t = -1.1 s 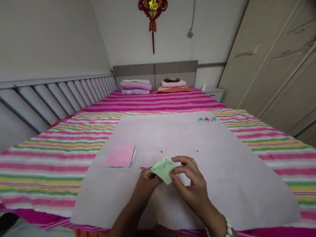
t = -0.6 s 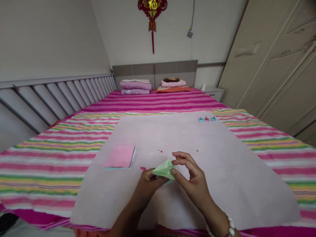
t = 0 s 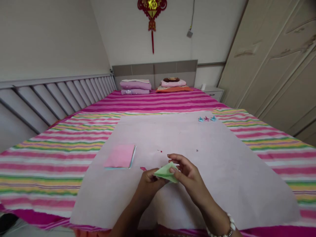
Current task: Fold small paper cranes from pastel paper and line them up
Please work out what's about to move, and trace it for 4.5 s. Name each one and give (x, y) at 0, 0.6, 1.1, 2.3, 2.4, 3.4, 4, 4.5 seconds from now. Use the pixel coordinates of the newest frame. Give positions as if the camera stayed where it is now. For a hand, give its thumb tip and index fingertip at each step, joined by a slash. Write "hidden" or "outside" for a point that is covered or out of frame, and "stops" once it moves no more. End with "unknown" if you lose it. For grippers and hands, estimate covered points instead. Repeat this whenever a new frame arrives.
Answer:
light green origami paper: (167, 172) (169, 174) (168, 172) (167, 170) (167, 170) (167, 173) (167, 177) (170, 177)
left hand: (171, 178)/(171, 178) (172, 181)/(174, 174) (165, 170)/(168, 181) (166, 176)/(167, 167) (166, 175)/(167, 167) (164, 171)/(167, 172) (167, 174)/(165, 176) (165, 173)/(160, 177)
right hand: (171, 168)/(170, 156) (167, 174)/(168, 167) (167, 172)/(170, 172) (171, 174)/(170, 166) (171, 174)/(169, 167) (172, 172)/(170, 172) (166, 178)/(169, 177) (167, 174)/(170, 177)

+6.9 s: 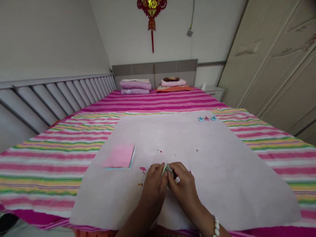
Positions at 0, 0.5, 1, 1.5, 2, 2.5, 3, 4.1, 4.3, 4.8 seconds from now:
left hand: (166, 172)/(171, 168) (165, 172)/(168, 165) (170, 182)/(169, 166) (170, 174)/(169, 169) (166, 165)/(166, 173) (165, 167)/(163, 161) (166, 173)/(165, 169) (167, 172)/(162, 161) (165, 171)/(165, 176) (167, 176)/(168, 172)
right hand: (170, 171)/(164, 170) (171, 169)/(168, 168) (173, 167)/(170, 165) (167, 174)/(170, 175) (162, 177)/(167, 183) (167, 176)/(170, 176) (168, 173)/(168, 167) (167, 175)/(170, 176) (168, 173)/(170, 176) (170, 173)/(172, 161)

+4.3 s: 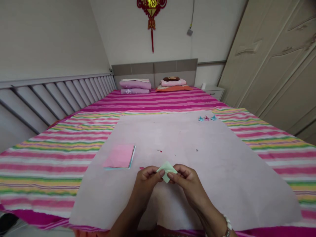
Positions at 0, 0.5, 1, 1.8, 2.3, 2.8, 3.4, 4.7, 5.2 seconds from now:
left hand: (165, 171)/(165, 176) (167, 176)/(168, 172) (166, 175)/(167, 172) (166, 174)/(161, 179) (167, 174)/(168, 171) (167, 177)/(163, 173) (166, 173)/(165, 170) (166, 173)/(169, 171) (168, 169)/(168, 166)
right hand: (168, 173)/(170, 176) (170, 173)/(172, 161) (169, 174)/(167, 167) (169, 173)/(171, 176) (171, 170)/(172, 173) (170, 171)/(170, 174) (166, 174)/(166, 174) (169, 172)/(168, 166) (167, 174)/(169, 172)

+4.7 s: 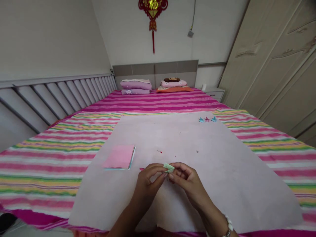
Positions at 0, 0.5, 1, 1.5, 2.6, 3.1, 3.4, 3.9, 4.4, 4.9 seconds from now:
light green origami paper: (168, 168) (168, 170) (165, 173) (166, 176) (168, 169) (168, 169) (167, 168) stops
left hand: (166, 174)/(169, 172) (168, 170)/(168, 168) (165, 167)/(163, 176) (166, 168)/(164, 175) (168, 169)/(167, 167) (165, 168)/(166, 169) (169, 169)/(166, 169) (168, 169)/(163, 167) (168, 169)/(166, 172) (165, 166)/(167, 170)
right hand: (169, 173)/(168, 167) (167, 175)/(169, 173) (164, 176)/(166, 184) (163, 178)/(166, 177) (167, 169)/(168, 167) (169, 170)/(169, 168) (169, 171)/(168, 168) (166, 172)/(167, 166) (167, 168)/(167, 168) (168, 167)/(167, 167)

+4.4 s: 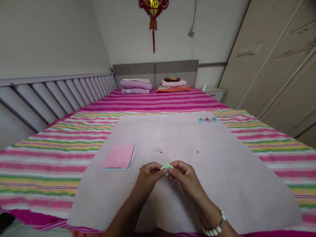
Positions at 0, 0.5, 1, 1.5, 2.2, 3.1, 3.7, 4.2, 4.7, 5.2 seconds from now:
left hand: (168, 169)/(167, 172) (166, 166)/(167, 171) (167, 171)/(168, 166) (167, 171)/(168, 164) (166, 170)/(171, 168) (166, 171)/(172, 165) (167, 169)/(172, 164) (166, 171)/(171, 168) stops
right hand: (168, 168)/(168, 169) (169, 167)/(168, 167) (168, 169)/(170, 167) (169, 170)/(172, 165) (168, 171)/(168, 164) (171, 171)/(173, 163) (171, 170)/(173, 167) (170, 172)/(170, 166) stops

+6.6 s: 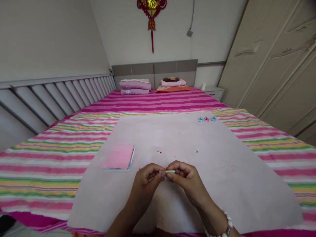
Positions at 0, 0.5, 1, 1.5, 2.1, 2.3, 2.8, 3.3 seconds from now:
light green origami paper: (168, 172) (166, 173) (167, 165) (167, 165) (166, 161) stops
left hand: (166, 172)/(167, 174) (164, 168)/(164, 175) (162, 166)/(163, 164) (164, 163)/(166, 163) (165, 158)/(167, 160) (164, 159)/(166, 161) (166, 160)/(167, 160) (162, 161)/(166, 160)
right hand: (166, 175)/(168, 172) (169, 171)/(169, 172) (170, 161)/(173, 168) (170, 159)/(171, 164) (167, 158)/(166, 159) (168, 159)/(168, 161) (169, 159)/(169, 161) (171, 160)/(169, 159)

